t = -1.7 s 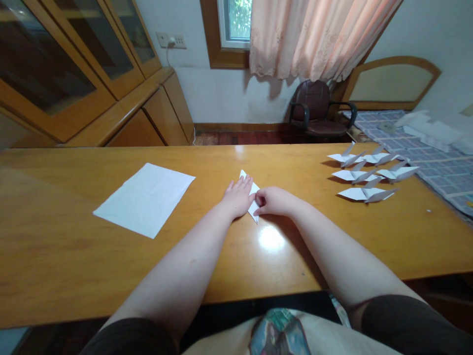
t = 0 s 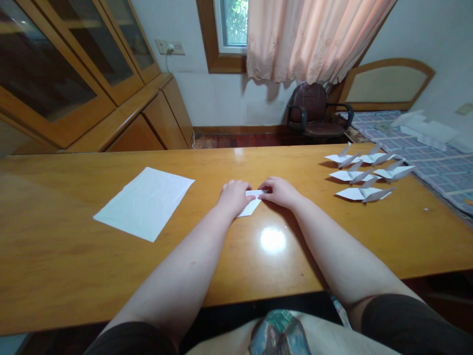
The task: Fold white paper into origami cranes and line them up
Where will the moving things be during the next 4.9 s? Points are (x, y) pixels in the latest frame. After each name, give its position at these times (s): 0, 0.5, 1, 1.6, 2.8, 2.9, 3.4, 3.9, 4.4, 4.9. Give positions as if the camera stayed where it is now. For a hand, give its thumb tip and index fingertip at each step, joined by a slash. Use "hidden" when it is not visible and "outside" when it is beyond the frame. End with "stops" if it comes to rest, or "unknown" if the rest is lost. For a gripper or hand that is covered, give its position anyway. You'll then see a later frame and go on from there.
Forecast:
partly folded white paper crane: (249, 202) (250, 197) (252, 198) (249, 205) (251, 196) (251, 195) (252, 186) (264, 172) (264, 175) (260, 177)
left hand: (255, 196)/(251, 190) (250, 184)/(250, 188) (251, 183)/(250, 191) (257, 188)/(255, 194) (249, 180)/(248, 186) (249, 180)/(248, 186) (245, 175)/(249, 175) (254, 185)/(252, 170) (259, 190)/(256, 175) (250, 184)/(249, 176)
right hand: (260, 196)/(260, 192) (263, 184)/(261, 182) (264, 181)/(264, 185) (264, 177)/(263, 186) (255, 188)/(253, 187) (255, 188)/(253, 186) (258, 183)/(258, 184) (269, 172)/(269, 172) (269, 173)/(274, 168) (271, 176)/(286, 159)

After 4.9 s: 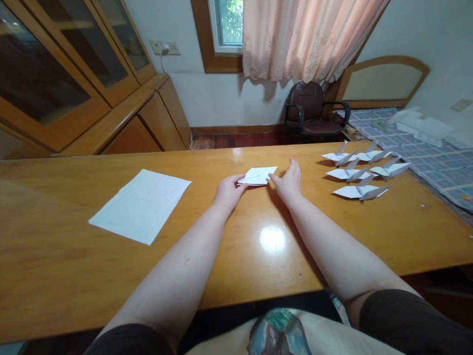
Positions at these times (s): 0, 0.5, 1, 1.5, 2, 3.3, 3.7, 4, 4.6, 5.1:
left hand: (248, 184)/(246, 176) (249, 191)/(250, 188) (246, 191)/(247, 189) (244, 191)/(249, 186) (245, 192)/(249, 189) (250, 202)/(253, 193) (258, 208)/(256, 192) (259, 208)/(256, 192) (258, 209)/(252, 193) (259, 210)/(252, 194)
right hand: (268, 175)/(283, 158) (254, 190)/(249, 179) (253, 192)/(249, 182) (253, 190)/(248, 186) (256, 190)/(252, 191) (260, 186)/(251, 185) (257, 189)/(248, 181) (255, 188)/(248, 179) (256, 185)/(253, 173) (263, 181)/(261, 170)

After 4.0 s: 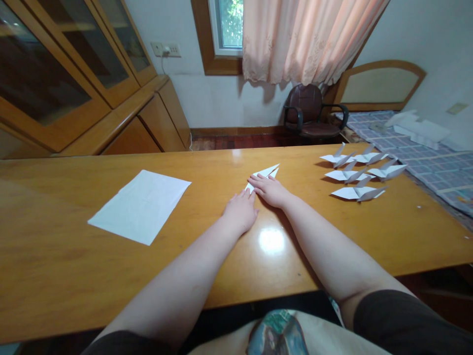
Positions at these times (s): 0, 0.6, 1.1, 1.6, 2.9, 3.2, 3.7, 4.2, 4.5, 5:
right hand: (254, 189)/(247, 180) (255, 186)/(253, 174) (262, 183)/(261, 171) (266, 184)/(265, 170) (266, 179)/(264, 176) (265, 180)/(267, 180) (267, 183)/(272, 183) (268, 183)/(272, 176) (259, 194)/(253, 178) (271, 190)/(271, 170)

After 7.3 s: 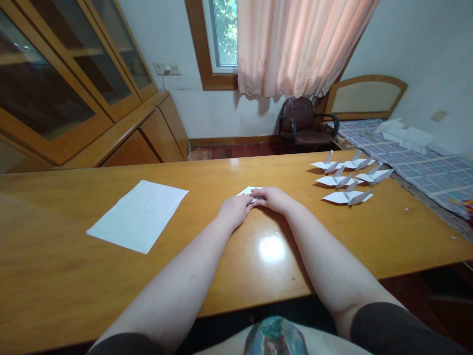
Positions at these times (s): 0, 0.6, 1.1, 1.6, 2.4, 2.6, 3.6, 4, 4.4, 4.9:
left hand: (253, 205)/(253, 202) (250, 199)/(249, 203) (251, 200)/(250, 202) (251, 201)/(250, 205) (249, 199)/(246, 202) (249, 199)/(248, 201) (244, 208)/(249, 209) (244, 207)/(249, 210) (243, 207)/(248, 209) (256, 212)/(255, 207)
right hand: (253, 204)/(249, 195) (258, 198)/(256, 197) (257, 197)/(256, 197) (258, 199)/(261, 201) (258, 198)/(262, 201) (258, 198)/(261, 200) (262, 199)/(263, 195) (252, 203)/(260, 197) (259, 203)/(262, 196) (266, 201)/(266, 194)

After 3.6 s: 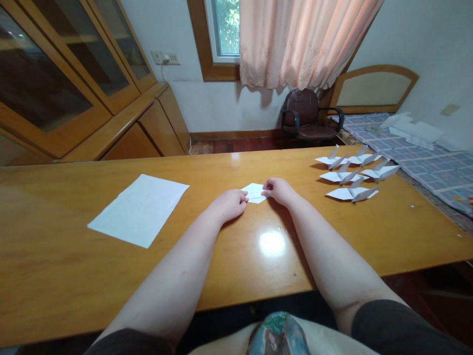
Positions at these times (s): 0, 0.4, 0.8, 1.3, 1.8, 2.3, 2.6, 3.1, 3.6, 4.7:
left hand: (245, 203)/(251, 204) (245, 202)/(250, 205) (245, 202)/(250, 204) (258, 208)/(257, 202) (253, 203)/(256, 202) (241, 203)/(249, 203) (238, 202)/(245, 204) (246, 197)/(244, 200) (239, 199)/(238, 202) (246, 196)/(242, 195)
right hand: (263, 195)/(264, 191) (253, 198)/(261, 192) (260, 198)/(263, 191) (268, 197)/(267, 189) (268, 196)/(268, 190) (268, 197)/(269, 190) (269, 196)/(269, 190) (269, 197)/(269, 190) (270, 196)/(269, 190) (266, 188)/(263, 185)

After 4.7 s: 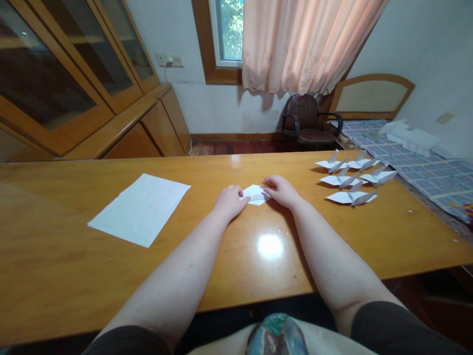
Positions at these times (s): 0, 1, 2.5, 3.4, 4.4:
partly folded white paper crane: (255, 194) (250, 193) (253, 199) (250, 204) (249, 210)
left hand: (247, 198)/(243, 197) (256, 205)/(252, 190) (252, 204)/(254, 191) (249, 200)/(250, 199) (249, 202)/(251, 202)
right hand: (267, 191)/(263, 187) (256, 201)/(252, 198) (264, 193)/(263, 196) (262, 198)/(256, 199) (259, 204)/(257, 203)

